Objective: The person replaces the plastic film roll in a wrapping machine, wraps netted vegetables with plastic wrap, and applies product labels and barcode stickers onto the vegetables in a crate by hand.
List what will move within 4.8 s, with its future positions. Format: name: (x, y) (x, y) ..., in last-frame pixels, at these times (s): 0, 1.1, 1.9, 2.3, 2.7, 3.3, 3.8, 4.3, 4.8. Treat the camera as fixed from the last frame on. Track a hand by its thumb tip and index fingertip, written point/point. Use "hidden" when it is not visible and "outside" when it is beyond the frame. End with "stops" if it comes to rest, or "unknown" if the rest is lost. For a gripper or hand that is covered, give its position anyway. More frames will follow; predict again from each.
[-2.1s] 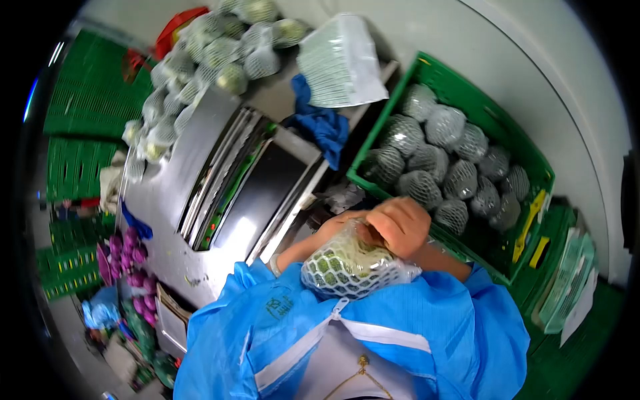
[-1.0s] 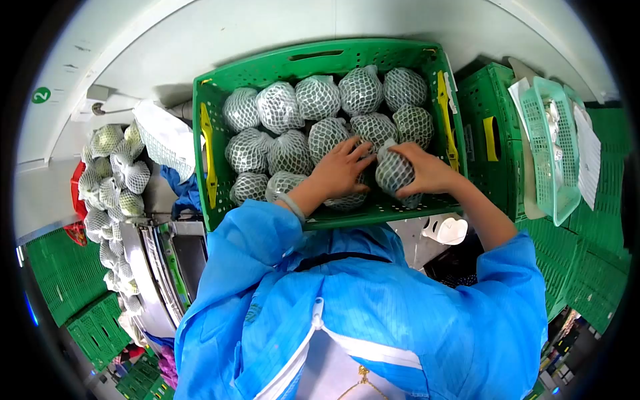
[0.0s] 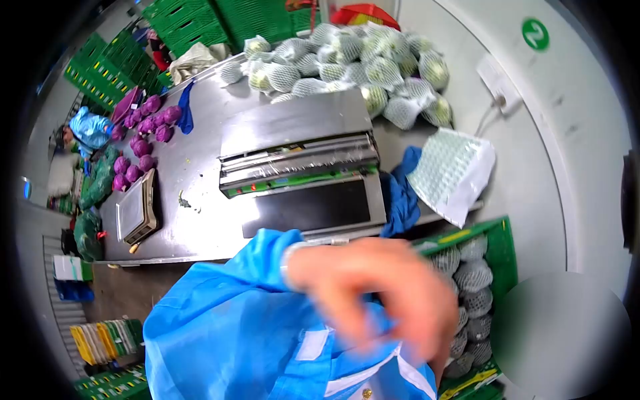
cabbage in white foam net: (231, 73) (225, 73) (234, 87) (280, 111) (275, 110) (275, 110) (275, 110) (275, 110) (271, 115)
piece of clear cling film: hidden hidden hidden (275, 145) (281, 147) (237, 103) (270, 99) (227, 145) (207, 258)
left hand: (384, 366)/(415, 363) (234, 72)/(224, 59) (226, 98)/(223, 84) (277, 133)/(269, 103) (235, 156)/(230, 157) (181, 129)/(187, 126) (252, 101)/(253, 102) (209, 174)/(217, 183) (183, 258)/(182, 255)
right hand: (420, 303)/(431, 288) (303, 195)/(305, 197) (242, 100)/(256, 90) (290, 124)/(301, 101) (347, 138)/(354, 128) (320, 93)/(321, 98) (299, 85)/(301, 85) (211, 182)/(208, 171) (267, 118)/(283, 95)

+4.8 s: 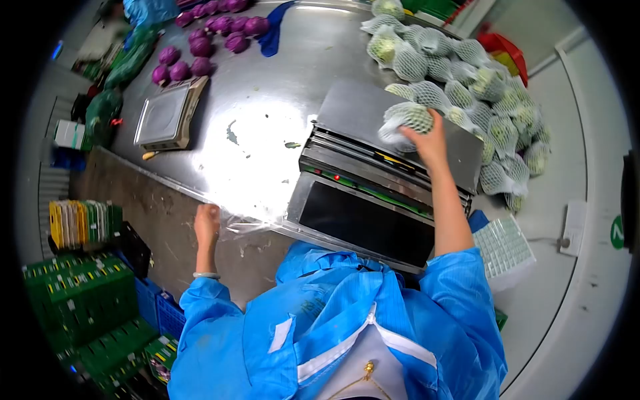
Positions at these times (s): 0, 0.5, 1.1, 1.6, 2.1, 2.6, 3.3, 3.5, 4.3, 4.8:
cabbage in white foam net: (407, 124) (423, 74) (439, 91) (439, 91) hidden hidden hidden hidden hidden hidden
piece of clear cling film: (245, 224) (244, 229) hidden hidden hidden hidden (269, 142) (282, 163) (280, 172) (280, 172)
steel wrapping machine lid: (400, 135) (400, 135) (404, 135) (427, 98) (423, 78) (423, 78) (423, 78) (423, 78) (423, 78) hidden
empty yellow film roll core: hidden hidden hidden (424, 139) (410, 142) (444, 123) (382, 250) (357, 290) (310, 306) (243, 268)
left hand: (216, 213)/(215, 209) (222, 214)/(227, 204) (316, 119)/(319, 111) (320, 72)/(325, 62) (373, 116)/(368, 118) (366, 95)/(379, 104) (244, 143)/(239, 144) (258, 163)/(253, 163) (307, 326)/(311, 318) (253, 294)/(244, 281)
right hand: (405, 129)/(428, 110) (424, 75)/(443, 69) (478, 190)/(474, 188) (502, 170)/(506, 157) (432, 167)/(432, 135) (472, 131)/(463, 103) (400, 335)/(421, 282) (373, 356)/(389, 315) (310, 328)/(315, 316) (253, 287)/(257, 275)

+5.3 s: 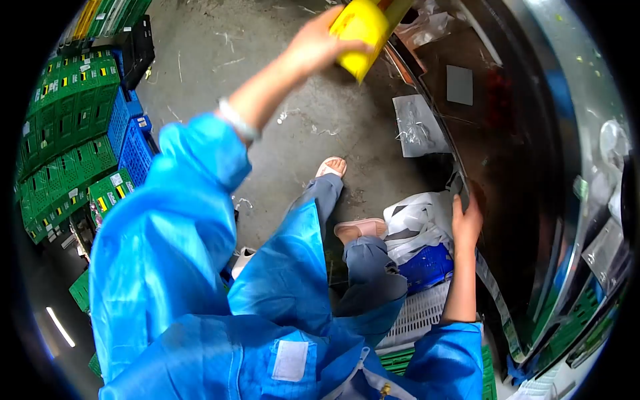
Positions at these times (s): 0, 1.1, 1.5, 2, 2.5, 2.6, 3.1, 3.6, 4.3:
red cherry tomato: hidden hidden hidden hidden hidden hidden hidden (541, 80) (451, 228)
left hand: (372, 50)/(351, 17) (507, 89)/(511, 79) (508, 67)/(507, 68) (516, 50)/(510, 47) (525, 97)/(526, 92) (524, 97)/(523, 96) (535, 125)/(533, 114) (535, 83)/(531, 73) (463, 223)/(462, 222)
right hand: (457, 199)/(467, 182) (449, 202)/(460, 191) (445, 279)/(448, 275) (461, 229)/(462, 227) (471, 245)/(475, 242) (474, 245)/(478, 241) (482, 241)/(485, 238) (479, 250)/(483, 247) (478, 250)/(481, 248)

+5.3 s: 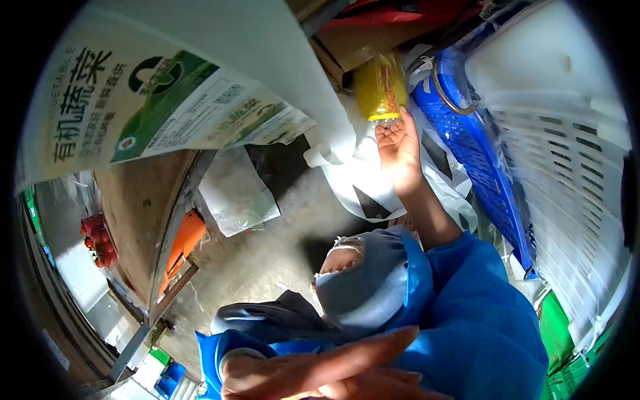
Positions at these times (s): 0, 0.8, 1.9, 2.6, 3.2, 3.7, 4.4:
full yellow cling film roll: (380, 88) (421, 183) (391, 325) (357, 348) (257, 391) (262, 351) (257, 353)
clear plastic roll wrapper: hidden hidden hidden (414, 221) (202, 354) (175, 310) (172, 364)
left hand: outside/(318, 383) (375, 211)/(390, 215) (367, 350)/(364, 284) (213, 328)/(246, 339) (161, 373)/(164, 368) (176, 327)/(171, 308) (153, 354)/(160, 350)
right hand: (405, 105)/(395, 104) (444, 228)/(450, 212) (419, 330)/(434, 274) (441, 288)/(373, 263) (258, 337)/(231, 338) (223, 325)/(213, 316) (225, 321)/(216, 307)

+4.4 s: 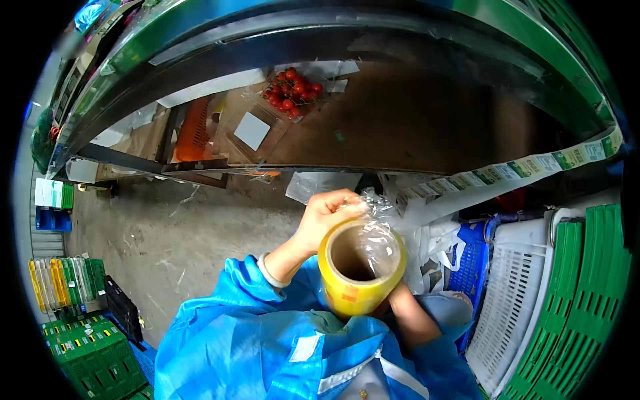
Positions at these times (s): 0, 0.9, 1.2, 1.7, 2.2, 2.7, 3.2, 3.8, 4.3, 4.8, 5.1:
full yellow cling film roll: (360, 268) (358, 268) (341, 288) (316, 303) (309, 306) (337, 308) (400, 267) (371, 280) (348, 295) (377, 285) (381, 284)
clear plastic roll wrapper: (378, 220) (316, 199) (339, 264) (299, 283) (295, 267) (332, 268) (252, 243) (243, 205) (228, 178) (212, 149) (205, 133)
left hand: (361, 203)/(361, 206) (293, 163)/(296, 160) (338, 263)/(344, 265) (344, 222)/(338, 222) (334, 234)/(359, 227) (338, 232)/(336, 224) (193, 231)/(195, 219) (208, 204)/(217, 198) (212, 135)/(212, 125) (228, 122)/(229, 114) (286, 103)/(288, 90)
right hand: (386, 232)/(368, 223) (363, 237)/(351, 224) (353, 232)/(343, 218) (305, 331)/(350, 325) (317, 341)/(346, 333) (353, 336)/(374, 320) (508, 307)/(520, 286) (426, 311)/(446, 297) (380, 334)/(402, 330) (431, 308)/(446, 290) (445, 296)/(451, 279)

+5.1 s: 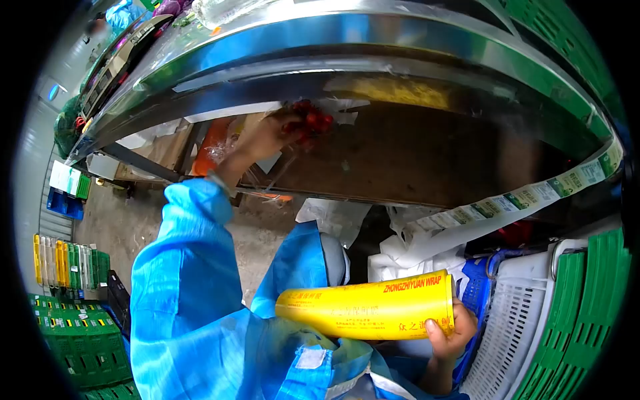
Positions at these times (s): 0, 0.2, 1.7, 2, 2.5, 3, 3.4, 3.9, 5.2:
full yellow cling film roll: (368, 309) (376, 311) (411, 305) (387, 348) outside hidden hidden hidden hidden
red cherry tomato: hidden (293, 123) (564, 284) hidden hidden hidden hidden hidden hidden
left hand: (296, 131)/(299, 119) (296, 128)/(297, 118) (531, 320)/(564, 264) unknown
right hand: (431, 326)/(439, 310) (439, 324)/(446, 314) (430, 306)/(420, 293) (432, 338)/(422, 328) outside unknown

